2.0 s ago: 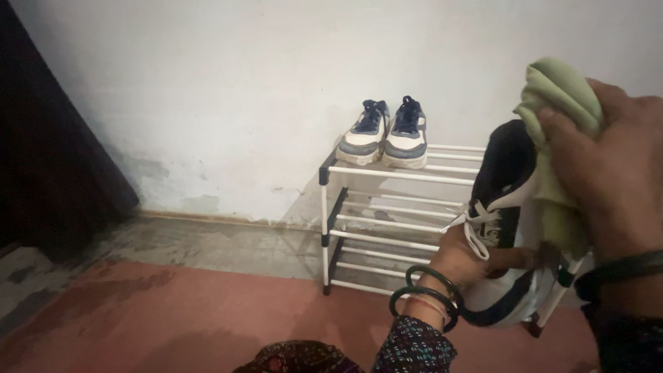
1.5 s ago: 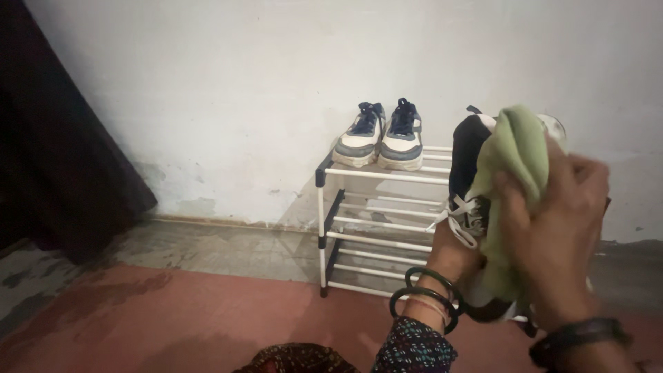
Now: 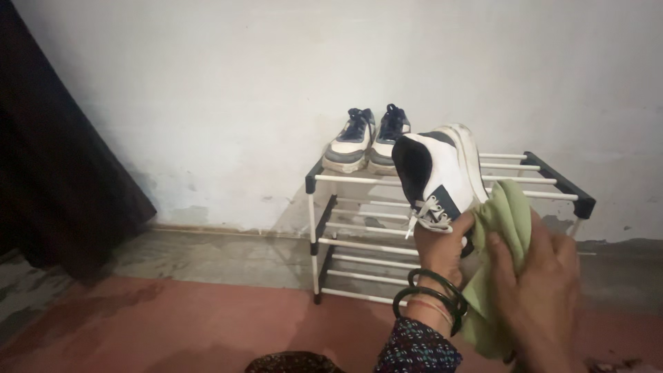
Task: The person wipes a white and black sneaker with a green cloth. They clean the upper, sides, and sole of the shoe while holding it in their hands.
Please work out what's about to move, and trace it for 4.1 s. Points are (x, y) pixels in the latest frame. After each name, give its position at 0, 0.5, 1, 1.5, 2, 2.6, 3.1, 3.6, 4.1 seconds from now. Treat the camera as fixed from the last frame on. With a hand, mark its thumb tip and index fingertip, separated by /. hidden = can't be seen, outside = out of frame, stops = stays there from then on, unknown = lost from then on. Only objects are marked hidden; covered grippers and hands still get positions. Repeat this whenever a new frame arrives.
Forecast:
white and black sneaker: (445, 192) (492, 180) (516, 203) (522, 194) (522, 201) (492, 223) (461, 206) (469, 208) (462, 216)
green cloth: (497, 243) (519, 227) (554, 270) (532, 257) (539, 260) (600, 242) (525, 165) (519, 217) (543, 191)
left hand: (473, 214)/(458, 199) (508, 222)/(489, 202) (509, 245)/(482, 240) (519, 227)/(496, 177) (518, 145)/(508, 175) (505, 201)/(513, 199) (513, 196)/(516, 187) (494, 198)/(510, 201) (496, 203)/(506, 203)
right hand: (495, 239)/(531, 212) (523, 210)/(556, 191) (578, 222)/(554, 212) (501, 257)/(527, 225) (510, 267)/(550, 234) (588, 222)/(605, 198) (523, 169)/(554, 128) (513, 214)/(540, 190) (553, 203)/(571, 149)

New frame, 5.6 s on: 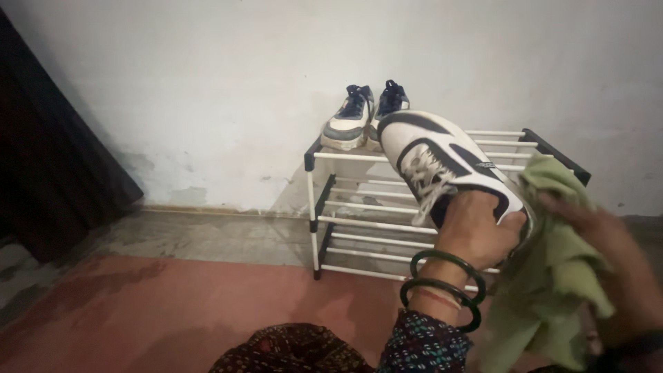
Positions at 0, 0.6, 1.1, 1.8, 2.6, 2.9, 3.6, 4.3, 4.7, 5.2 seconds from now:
white and black sneaker: (451, 174) (476, 168) (517, 151) (500, 142) (500, 161) (502, 175) (519, 180) (524, 191) (554, 139) (500, 194)
green cloth: (544, 259) (543, 236) (523, 205) (505, 191) (526, 195) (547, 170) (583, 218) (606, 216) (511, 183) (517, 159)
left hand: (523, 215)/(505, 216) (474, 161)/(477, 159) (500, 215)/(503, 198) (492, 203)/(507, 184) (507, 198)/(511, 199) (517, 215)/(515, 213) (559, 213)/(532, 226) (512, 167)/(517, 158) (463, 166)/(511, 155) (458, 178)/(499, 163)
right hand: (542, 197)/(527, 196) (562, 241)/(563, 218) (520, 210)/(554, 163) (510, 220)/(538, 167) (537, 221)/(557, 162) (568, 185)/(586, 136) (543, 226)/(546, 213) (572, 217)/(607, 196) (514, 196)/(509, 148) (520, 166)/(525, 121)

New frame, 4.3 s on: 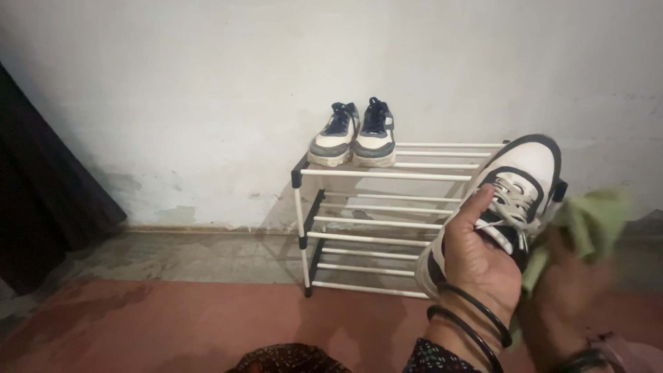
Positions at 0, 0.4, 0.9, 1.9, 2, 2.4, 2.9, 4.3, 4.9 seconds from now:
white and black sneaker: (499, 207) (523, 157) (479, 210) (492, 154) (466, 203) (467, 203) (476, 195) (445, 220) (442, 208)
green cloth: (580, 228) (487, 199) (493, 175) (459, 191) (467, 173) (483, 183) (514, 152) (448, 184) (492, 172)
left hand: (486, 185)/(492, 175) (441, 185)/(486, 172) (438, 195)/(477, 180) (427, 188)/(457, 178) (432, 189)/(468, 178) (432, 183)/(471, 178) (449, 189)/(473, 182) (445, 203)/(469, 198) (465, 211)/(476, 216)
right hand: (548, 230)/(580, 209) (491, 211)/(483, 166) (496, 182)/(497, 140) (467, 201)/(461, 165) (476, 187)/(473, 148) (486, 190)/(486, 153) (537, 169)/(529, 122) (457, 198)/(456, 163) (507, 172)/(494, 138)

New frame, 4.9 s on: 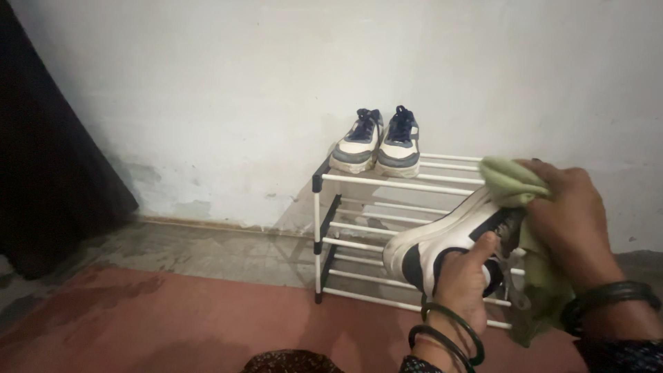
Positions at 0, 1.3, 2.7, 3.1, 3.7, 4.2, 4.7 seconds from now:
white and black sneaker: (466, 230) (458, 254) (493, 223) (495, 192) (491, 192) (501, 232) (502, 214)
green cloth: (520, 197) (469, 221) (512, 173) (457, 225) (496, 234) (552, 211) (551, 236)
left hand: (490, 235)/(500, 241) (516, 254)/(518, 271) (409, 208)/(490, 190) (387, 227)/(463, 203) (392, 233)/(472, 212) (465, 242)/(475, 236) (452, 228)/(475, 219)
right hand: (535, 198)/(523, 163) (474, 214)/(445, 202) (519, 186)/(519, 148) (480, 240)/(450, 196) (511, 265)/(508, 212) (570, 226)/(583, 176) (553, 263)/(584, 217)

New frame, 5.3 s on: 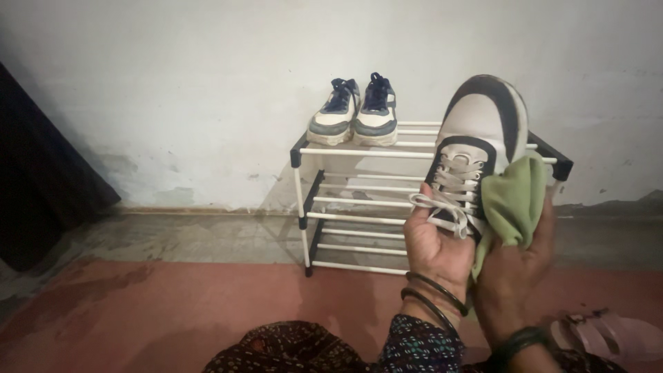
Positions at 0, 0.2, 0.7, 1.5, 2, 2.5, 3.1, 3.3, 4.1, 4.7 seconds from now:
white and black sneaker: (471, 161) (471, 166) (474, 172) (468, 186) (477, 193) (441, 213) (441, 209) (416, 221) (411, 198) (449, 195)
green cloth: (512, 202) (527, 187) (516, 182) (506, 173) (525, 134) (447, 170) (461, 170) (452, 185) (479, 213) (491, 212)
left hand: (423, 185)/(445, 170) (425, 192)/(444, 179) (436, 200)/(455, 193) (438, 202)/(452, 196) (453, 197)/(462, 193) (431, 182)/(450, 179) (470, 217)/(461, 206) (470, 220)/(468, 201) (453, 226)/(449, 223) (466, 246)/(459, 242)
right hand: (506, 213)/(536, 175) (531, 195)/(550, 162) (523, 204)/(546, 155) (509, 198)/(533, 149) (547, 159)/(550, 108) (461, 190)/(453, 144) (471, 181)/(461, 145) (460, 197)/(443, 161) (460, 193)/(453, 175) (459, 172)/(496, 148)

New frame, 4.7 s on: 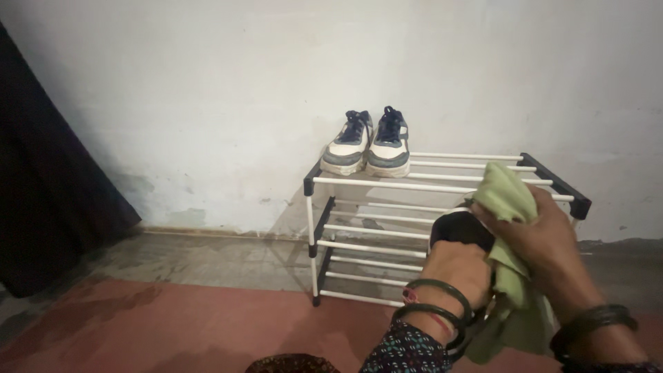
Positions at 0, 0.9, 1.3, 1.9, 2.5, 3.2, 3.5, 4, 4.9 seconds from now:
white and black sneaker: (464, 233) (453, 237) (476, 238) (438, 241) (450, 248) (483, 230) (478, 219) (462, 168) (467, 205)
green cloth: (508, 254) (491, 237) (552, 237) (511, 213) (530, 222) (539, 274) (532, 251) (480, 220) (492, 247)
left hand: (483, 287)/(475, 282) (439, 224)/(465, 218) (454, 226)/(471, 220) (483, 227)/(493, 229) (497, 249)/(492, 265) (475, 225)/(466, 233) (435, 201)/(436, 225) (420, 197)/(453, 198) (422, 211)/(452, 215)
right hand: (474, 212)/(510, 189) (467, 255)/(508, 208) (541, 190)/(568, 169) (522, 217)/(522, 177) (548, 223)/(545, 187) (527, 244)/(525, 225) (503, 254)/(524, 198) (436, 267)/(476, 178) (490, 242)/(519, 218)

